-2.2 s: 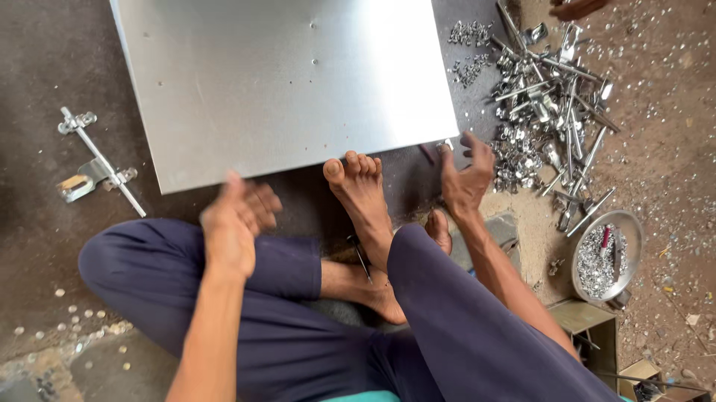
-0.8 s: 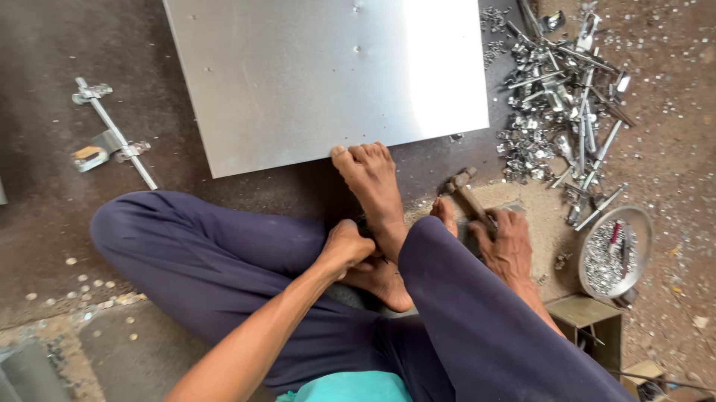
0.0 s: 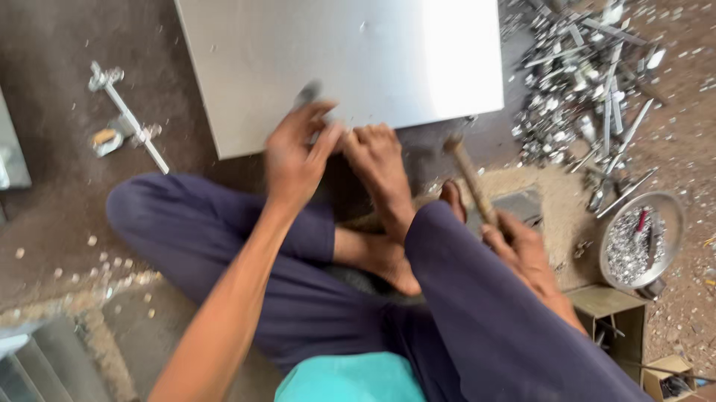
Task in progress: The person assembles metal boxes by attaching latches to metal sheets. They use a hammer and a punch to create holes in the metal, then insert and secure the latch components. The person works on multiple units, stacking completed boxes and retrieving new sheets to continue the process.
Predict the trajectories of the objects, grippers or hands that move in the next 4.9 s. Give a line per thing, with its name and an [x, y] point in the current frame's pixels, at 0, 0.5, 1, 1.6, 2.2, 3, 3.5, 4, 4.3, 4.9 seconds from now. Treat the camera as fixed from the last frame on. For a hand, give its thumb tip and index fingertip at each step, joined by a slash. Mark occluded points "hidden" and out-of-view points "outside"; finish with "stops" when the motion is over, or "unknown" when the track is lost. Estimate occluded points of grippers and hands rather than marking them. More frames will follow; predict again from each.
wooden-handled ball-peen hammer: [474, 188] [454, 149] [519, 166] [438, 154] [575, 155] [507, 138] [500, 111] [537, 144] [602, 183] [564, 74]
round-headed steel punch: [309, 97] [351, 108] [347, 104] [358, 110] [379, 92] [408, 79] [414, 76] [421, 97] [419, 105] [208, 42]
left hand: [331, 128]/[327, 109] [355, 113]/[355, 102] [354, 110]/[354, 101] [356, 111]/[358, 103] [380, 103]/[383, 89] [408, 84]/[409, 76] [415, 81]/[416, 71] [414, 108]/[417, 96] [412, 118]/[411, 110] [225, 54]/[223, 43]
right hand: [480, 228]/[480, 212] [488, 208]/[478, 180] [506, 208]/[496, 192] [462, 203]/[459, 174] [529, 209]/[521, 187] [506, 204]/[506, 179] [511, 182]/[503, 169] [520, 211]/[517, 189] [535, 216]/[533, 194] [509, 128]/[532, 134]

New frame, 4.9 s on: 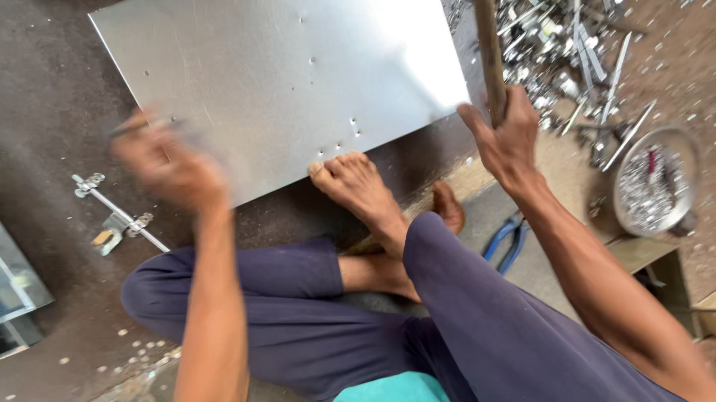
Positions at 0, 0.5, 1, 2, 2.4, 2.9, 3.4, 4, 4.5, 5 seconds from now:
shiny sheet-metal box lid: [285, 80] [286, 96] [286, 96] [286, 96] [286, 96] [286, 96] [259, 88] [254, 85] stops
wooden-handled ball-peen hammer: [490, 56] [369, 136] [398, 81] [504, 73] [364, 115] [356, 126] [408, 179] [451, 184] stops
round-headed steel punch: [140, 127] [182, 128] [277, 94] [298, 83] [308, 84] [293, 98] [303, 166] [314, 237] stops
sliding latch bolt with hasp: [116, 214] [116, 214] [116, 214] [116, 214] [116, 214] [116, 214] [116, 214] [127, 208] [114, 209] [98, 210]
small chrome latch bracket: [139, 226] [139, 226] [139, 226] [139, 226] [139, 226] [139, 226] [139, 226] [128, 247] [117, 267] [287, 161]
left hand: [164, 129]/[162, 119] [179, 136]/[188, 117] [278, 102]/[271, 93] [297, 91]/[294, 81] [299, 91]/[302, 83] [285, 94]/[286, 88] [222, 230]/[226, 228] [158, 238]/[108, 206] [110, 271]/[71, 256] [281, 181]/[278, 165]
right hand: [462, 117]/[489, 114] [395, 174]/[399, 166] [409, 149]/[395, 142] [438, 150]/[431, 159] [404, 157]/[412, 171] [407, 170]/[406, 174] [439, 179]/[444, 163] [488, 57]/[482, 42] [441, 11]/[446, 8] outside

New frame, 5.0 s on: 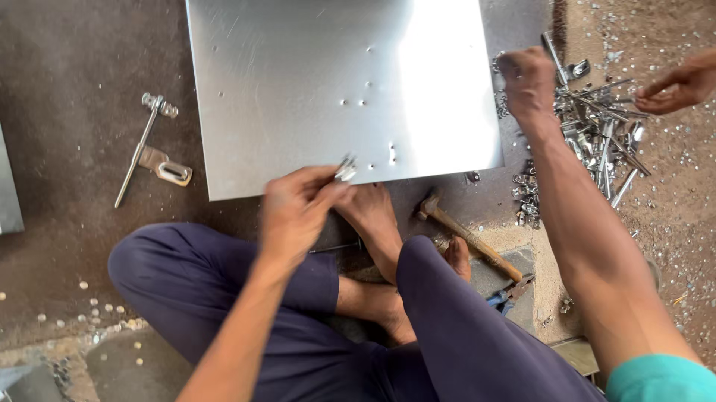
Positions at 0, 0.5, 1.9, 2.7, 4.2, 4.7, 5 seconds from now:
shiny sheet-metal box lid: [345, 87] [345, 87] [345, 87] [342, 86] [315, 86] [298, 55] [289, 30]
small chrome latch bracket: [346, 170] [379, 147] [363, 158] [365, 160] hidden hidden hidden
left hand: [344, 187]/[343, 171] [379, 164]/[383, 152] [343, 158]/[348, 154] [291, 197]/[287, 195] [329, 153]/[333, 157] [314, 92]/[315, 94] [317, 51]/[314, 54]
right hand: [503, 62]/[500, 66] [405, 159]/[406, 151] [376, 165]/[376, 159] [374, 195]/[362, 156] [374, 177]/[362, 164] [335, 133]/[372, 127] [387, 114]/[378, 88]

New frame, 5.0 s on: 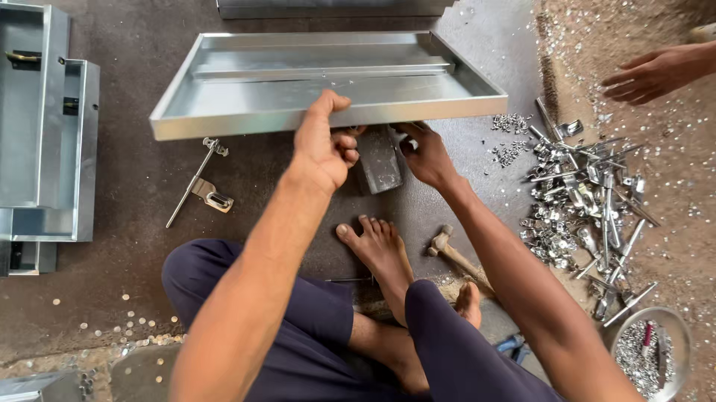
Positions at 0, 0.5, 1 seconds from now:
shiny sheet-metal box lid: [324, 84] [317, 43] [340, 37]
small chrome latch bracket: hidden [341, 65] [359, 53]
dark rectangular iron block: [380, 160] [375, 151] [377, 133]
left hand: [344, 97]/[343, 100] [322, 25]/[322, 39] [339, 16]/[341, 29]
right hand: [405, 148]/[397, 127] [424, 133]/[421, 128] [339, 80]/[333, 59]

